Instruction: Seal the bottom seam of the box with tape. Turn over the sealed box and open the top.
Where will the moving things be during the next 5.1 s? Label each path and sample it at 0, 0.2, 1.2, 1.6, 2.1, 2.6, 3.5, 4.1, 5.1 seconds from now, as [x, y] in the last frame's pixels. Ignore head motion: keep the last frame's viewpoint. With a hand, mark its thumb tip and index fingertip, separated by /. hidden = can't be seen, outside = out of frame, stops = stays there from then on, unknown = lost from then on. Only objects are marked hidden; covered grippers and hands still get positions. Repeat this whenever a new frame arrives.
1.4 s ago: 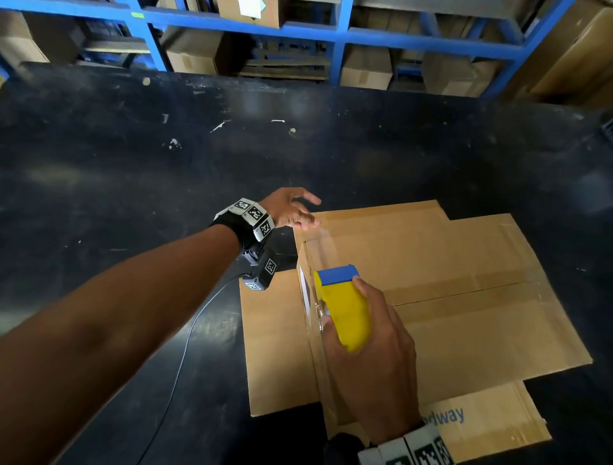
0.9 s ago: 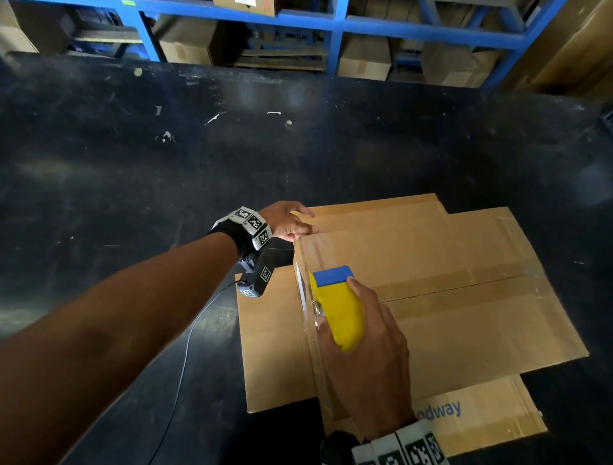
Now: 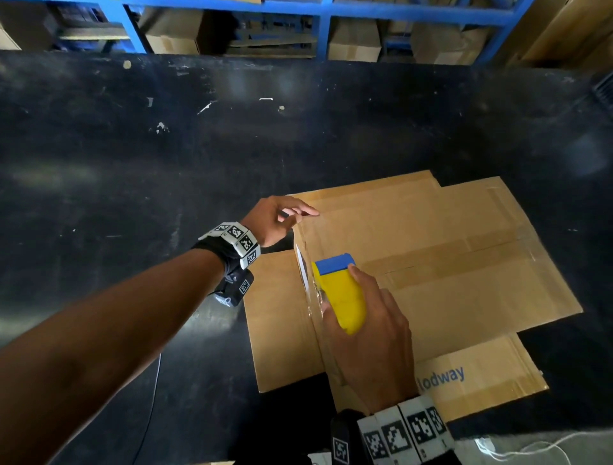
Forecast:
brown cardboard box: [421, 273] [421, 276] [421, 283] [427, 291] [435, 300] [411, 281] [429, 278] [456, 277] [422, 229]
yellow and blue tape dispenser: [340, 291] [363, 350] outside outside outside [529, 455] outside outside outside
left hand: [298, 215]/[316, 214] [298, 216]/[317, 215] [300, 217]/[319, 213] [320, 226]/[324, 224] [356, 386]/[364, 358] [329, 360]/[333, 332] [481, 344]/[494, 318] [449, 282]/[427, 242] [333, 159]/[286, 117]
right hand: [326, 306]/[351, 265] [341, 367]/[370, 319] outside/[378, 427] outside/[388, 445] [418, 459]/[437, 420] [466, 422]/[499, 376] [595, 373]/[597, 377] [587, 264]/outside [488, 175]/[521, 122]

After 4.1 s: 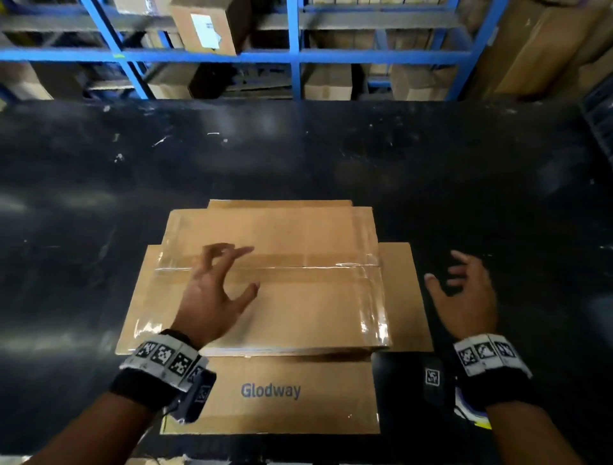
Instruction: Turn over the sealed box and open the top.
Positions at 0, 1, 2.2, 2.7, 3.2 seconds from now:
brown cardboard box: [273, 283] [251, 239] [231, 221] [239, 223] [235, 195]
left hand: [258, 286]/[252, 251] [183, 179]/[153, 145] [154, 263]/[97, 205] [156, 221]/[141, 184] [161, 211]/[132, 143]
right hand: [426, 279]/[453, 252] [315, 192]/[361, 146] [325, 251]/[379, 193] [336, 223]/[365, 176] [326, 214]/[358, 137]

